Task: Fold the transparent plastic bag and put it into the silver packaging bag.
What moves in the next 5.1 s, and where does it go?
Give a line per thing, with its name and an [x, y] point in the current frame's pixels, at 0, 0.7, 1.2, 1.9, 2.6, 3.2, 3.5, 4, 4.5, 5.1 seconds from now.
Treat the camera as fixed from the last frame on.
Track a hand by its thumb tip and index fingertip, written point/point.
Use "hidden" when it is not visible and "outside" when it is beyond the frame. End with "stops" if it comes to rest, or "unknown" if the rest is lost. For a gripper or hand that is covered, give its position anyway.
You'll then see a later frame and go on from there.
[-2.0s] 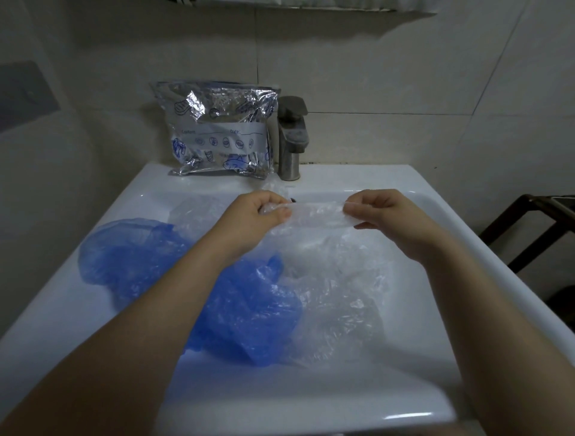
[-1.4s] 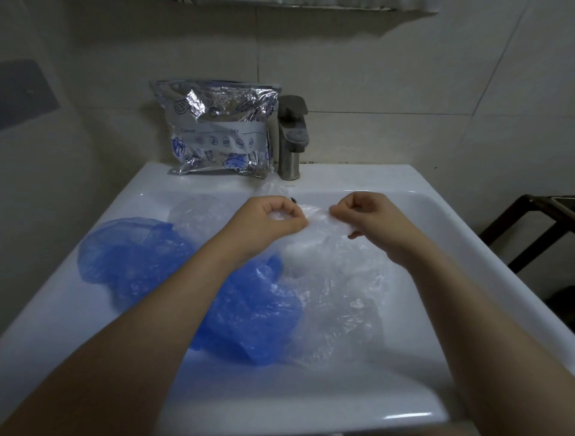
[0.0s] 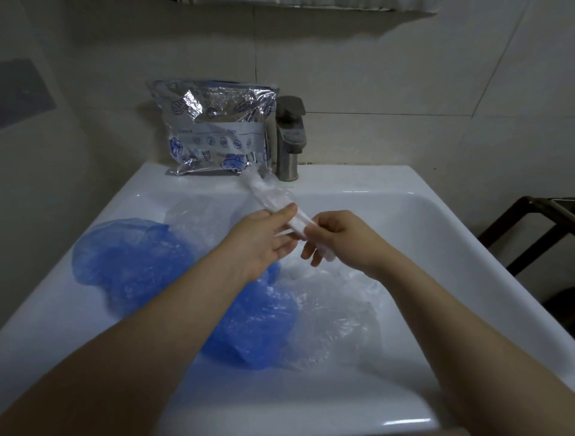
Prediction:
transparent plastic bag: [287, 209] [278, 204] [283, 204] [308, 195] [316, 212] [320, 233] [308, 232] [320, 217] [303, 223] [281, 157]
left hand: [295, 206]/[299, 211] [290, 205]/[291, 208] [301, 216]/[301, 215] [308, 203]/[318, 213] [304, 225]/[310, 228] [319, 236]/[321, 230] [296, 238]/[307, 236] [311, 216]/[318, 217] [302, 221]/[303, 209] [276, 153]/[281, 156]
right hand: [307, 227]/[303, 242] [307, 229]/[303, 237] [294, 235]/[307, 219] [308, 216]/[313, 228] [335, 217]/[319, 177] [308, 224]/[317, 205] [298, 231]/[301, 218] [312, 219]/[307, 212] [294, 227]/[293, 211] [282, 151]/[279, 153]

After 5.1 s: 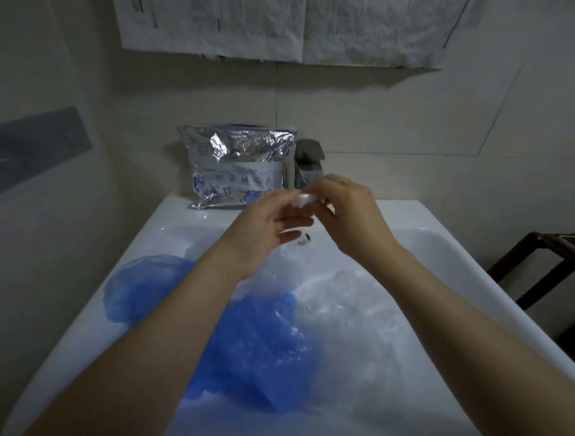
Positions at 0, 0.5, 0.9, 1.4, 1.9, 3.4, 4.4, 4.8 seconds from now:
transparent plastic bag: [305, 200] [262, 97] [237, 108] hidden hidden hidden hidden hidden
transparent plastic bag: [280, 268] [280, 268] [280, 268] [280, 268] [280, 268] [320, 252] [343, 277] [311, 233]
left hand: [302, 196]/[306, 197] [226, 125]/[228, 109] [232, 131]/[233, 128] [231, 130]/[231, 135] [232, 144]/[233, 129] [286, 226]/[294, 216] [323, 269]/[301, 293] [272, 236]/[277, 236]
right hand: [307, 195]/[303, 194] [261, 99]/[265, 98] [242, 104]/[236, 98] [235, 121]/[244, 132] [285, 246]/[296, 244] [352, 233]/[340, 259] [380, 252]/[376, 260] [345, 256]/[360, 256]

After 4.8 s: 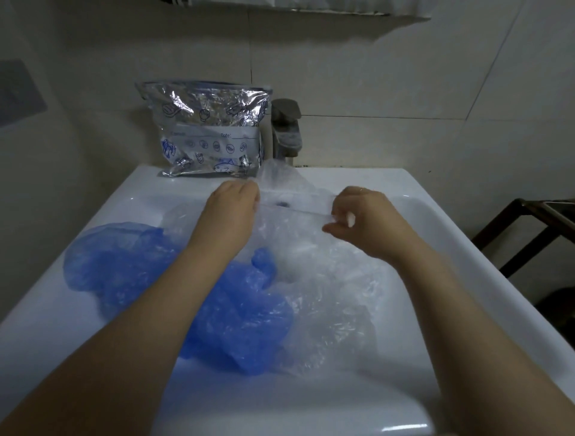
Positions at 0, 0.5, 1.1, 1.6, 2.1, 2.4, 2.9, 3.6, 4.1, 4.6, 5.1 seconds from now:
transparent plastic bag: [292, 205] [301, 208] [306, 202] [341, 182] [308, 200] [300, 191] [311, 200] [315, 177] [310, 191] [322, 187] [310, 242]
left hand: [246, 205]/[252, 205] [242, 201]/[249, 206] [234, 169]/[259, 156] [261, 204]/[264, 189] [287, 203]/[300, 204] [267, 180]/[281, 164] [282, 203]/[288, 210] [277, 200]/[292, 186] [285, 202]/[288, 202] [280, 217]/[292, 212] [287, 208]/[280, 223]
right hand: [322, 223]/[337, 224] [360, 195]/[348, 195] [371, 174]/[355, 171] [378, 175]/[383, 137] [279, 264]/[271, 235] [316, 191]/[333, 174] [314, 204]/[312, 207] [338, 196]/[323, 190] [327, 204]/[328, 210] [352, 219]/[347, 215] [328, 220]/[336, 218]

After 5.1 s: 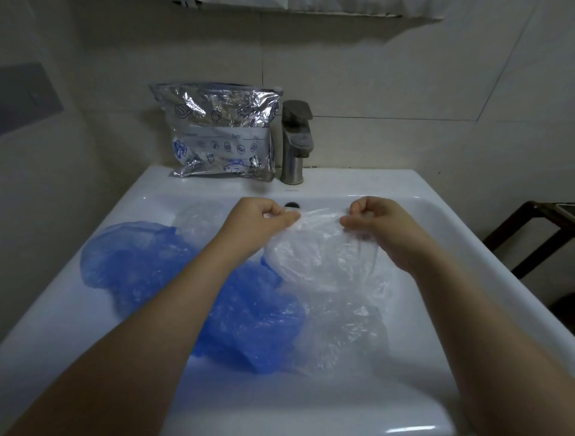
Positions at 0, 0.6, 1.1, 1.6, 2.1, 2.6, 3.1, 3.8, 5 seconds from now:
transparent plastic bag: [321, 243] [321, 240] [319, 226] [312, 227] [314, 226] [314, 226] [316, 224] [316, 230] [317, 212]
left hand: [299, 209]/[291, 223] [292, 213]/[295, 216] [279, 211]/[294, 194] [286, 217]/[287, 191] [286, 215]/[286, 219] [285, 211]/[298, 210] [289, 219]/[291, 211] [305, 214]/[307, 227] [289, 206]/[298, 198]
right hand: [339, 220]/[348, 219] [348, 220]/[346, 226] [362, 205]/[354, 186] [340, 224]/[339, 211] [354, 209]/[346, 211] [343, 207]/[337, 215] [346, 210]/[342, 215] [328, 212]/[345, 229] [359, 209]/[351, 209]

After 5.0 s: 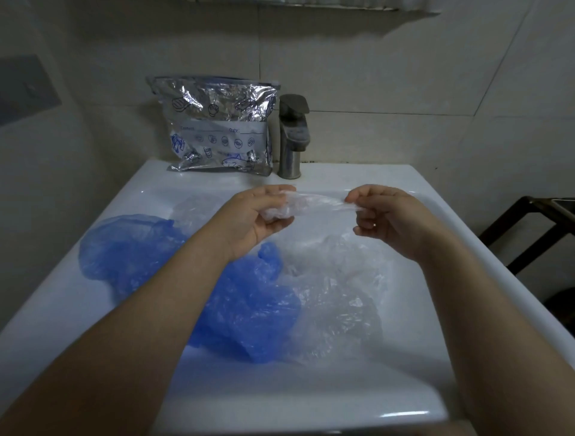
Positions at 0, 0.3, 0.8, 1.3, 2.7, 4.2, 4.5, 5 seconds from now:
transparent plastic bag: [313, 205] [320, 198] [316, 204] [318, 200] [267, 191] [288, 190] [285, 190] [309, 197]
left hand: [285, 199]/[294, 191] [286, 202]/[296, 197] [297, 223]/[299, 194] [289, 204]/[295, 193] [280, 203]/[293, 206] [299, 214]/[309, 214] [295, 207]/[301, 210] [311, 215]/[321, 222]
right hand: [355, 202]/[346, 202] [344, 210]/[347, 204] [347, 206]/[347, 213] [353, 199]/[342, 200] [306, 221]/[303, 220] [304, 222]/[302, 214] [293, 222]/[293, 221] [315, 217]/[319, 203]

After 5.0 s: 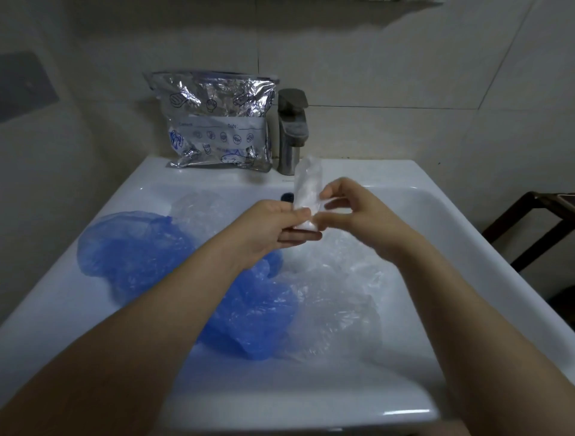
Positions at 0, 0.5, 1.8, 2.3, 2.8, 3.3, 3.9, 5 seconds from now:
transparent plastic bag: [307, 193] [320, 225] [296, 193] [305, 197] [309, 202] [313, 219] [307, 205] [261, 96]
left hand: [309, 212]/[320, 218] [307, 234]/[312, 238] [289, 203]/[303, 189] [293, 202]/[296, 192] [310, 208]/[303, 196] [305, 224]/[312, 207] [308, 211]/[311, 205] [232, 100]/[236, 85]
right hand: [314, 214]/[318, 199] [330, 220]/[329, 218] [299, 213]/[298, 207] [312, 202]/[308, 212] [313, 210]/[314, 217] [306, 211]/[302, 210] [308, 206]/[302, 200] [264, 97]/[264, 95]

